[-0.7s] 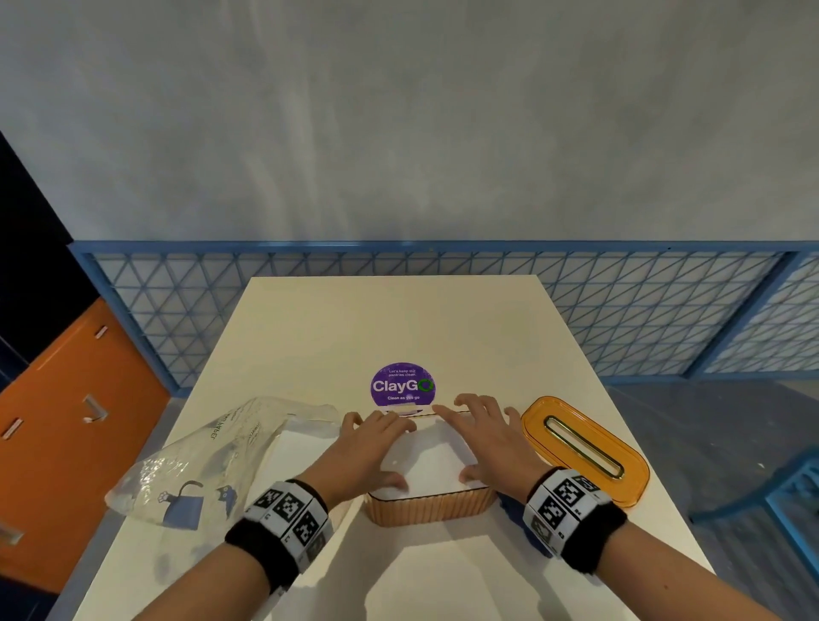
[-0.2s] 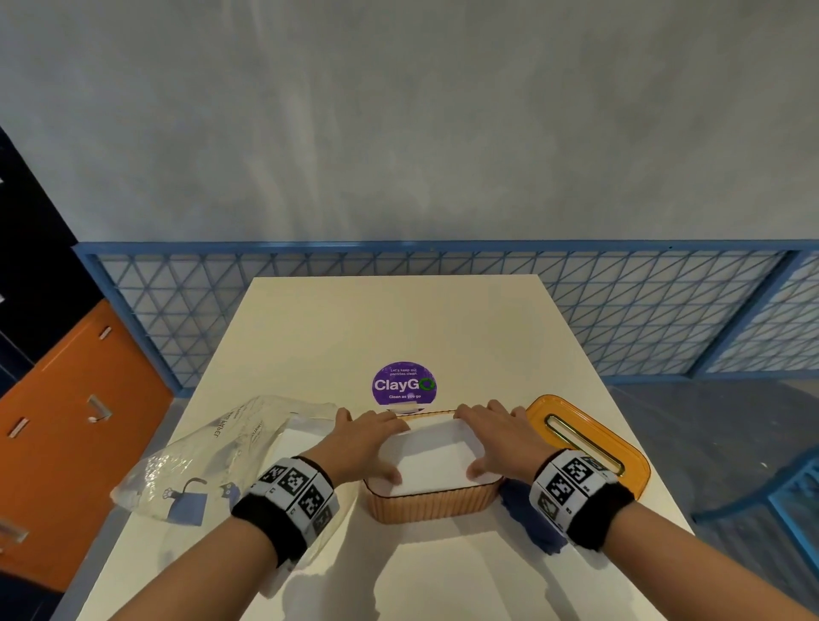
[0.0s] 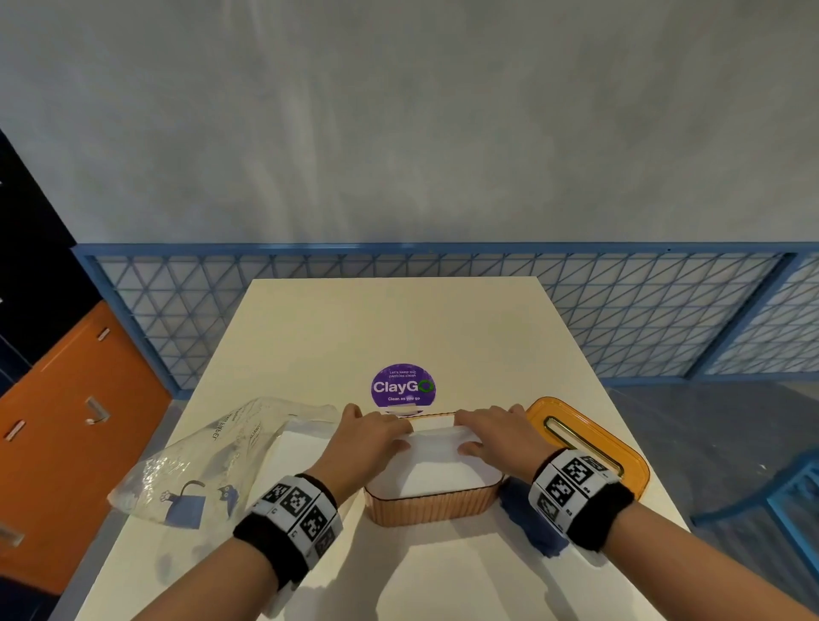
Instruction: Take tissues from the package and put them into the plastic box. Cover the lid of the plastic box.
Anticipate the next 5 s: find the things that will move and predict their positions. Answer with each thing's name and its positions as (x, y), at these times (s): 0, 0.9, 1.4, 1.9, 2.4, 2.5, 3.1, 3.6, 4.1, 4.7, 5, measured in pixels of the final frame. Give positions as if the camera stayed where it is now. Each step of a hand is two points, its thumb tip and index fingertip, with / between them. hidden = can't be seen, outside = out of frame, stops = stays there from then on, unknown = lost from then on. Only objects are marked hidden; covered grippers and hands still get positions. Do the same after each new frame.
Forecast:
stack of white tissues: (433, 465) (433, 464) (435, 461) (434, 457) (434, 457) (435, 457) (425, 449) (431, 448) (435, 446) (421, 453) (431, 454)
orange slotted plastic lid: (586, 447) (586, 447) (586, 447) (586, 447) (586, 447) (586, 447) (586, 447) (586, 447) (581, 445) (470, 411) (442, 432)
left hand: (408, 434)/(412, 420) (411, 464)/(411, 450) (403, 489)/(406, 477) (407, 451)/(407, 454) (392, 481)/(396, 452) (392, 507)/(410, 455) (442, 481)/(438, 491) (463, 490)/(461, 453) (475, 491)/(463, 461) (456, 488)/(450, 487) (460, 501)/(454, 495)
right hand: (459, 443)/(459, 424) (452, 445)/(436, 406) (465, 461)/(450, 437) (464, 445)/(460, 444) (461, 432)/(464, 433) (462, 432)/(465, 432) (470, 458)/(463, 428) (501, 494)/(487, 467) (570, 481)/(593, 416) (491, 464)/(485, 363) (460, 485)/(438, 381)

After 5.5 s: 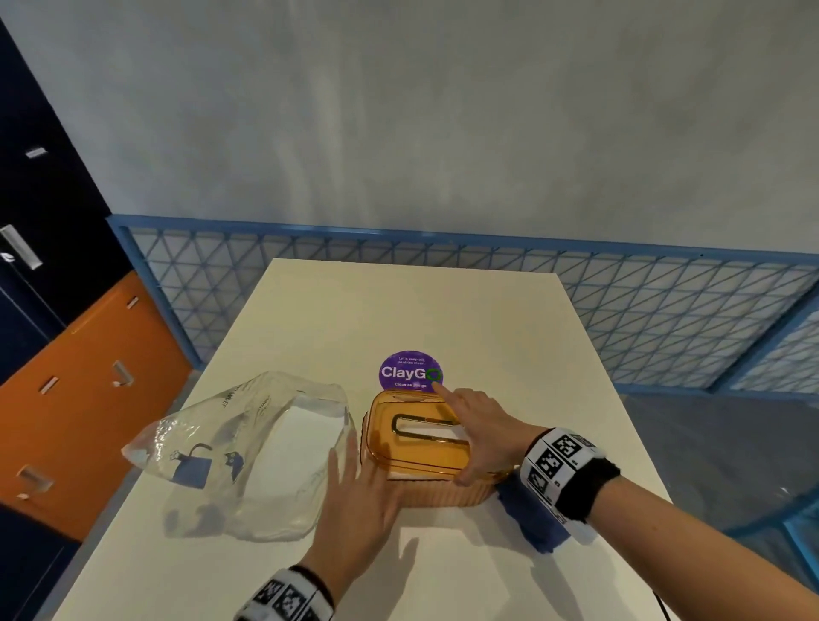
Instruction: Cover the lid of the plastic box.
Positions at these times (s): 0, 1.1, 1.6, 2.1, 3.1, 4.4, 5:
stack of white tissues: (431, 433) (447, 440) (450, 439) (439, 437) (440, 426) (442, 409) (444, 402)
orange slotted plastic lid: (433, 431) (440, 440) (442, 439) (442, 439) (442, 439) (442, 439) (447, 419)
orange ribbed plastic box: (431, 478) (431, 478) (431, 478) (431, 478) (431, 478) (431, 478) (444, 451)
left hand: (404, 480)/(402, 455) (423, 412)/(430, 392) (432, 432)/(428, 428) (403, 429)/(400, 424) (388, 416)/(390, 407) (388, 392)/(390, 401) (409, 451)/(394, 384)
right hand: (452, 482)/(433, 382) (468, 421)/(466, 422) (473, 429)/(471, 422) (478, 428)/(470, 414) (492, 421)/(487, 415) (496, 399)/(494, 400) (484, 449)/(495, 387)

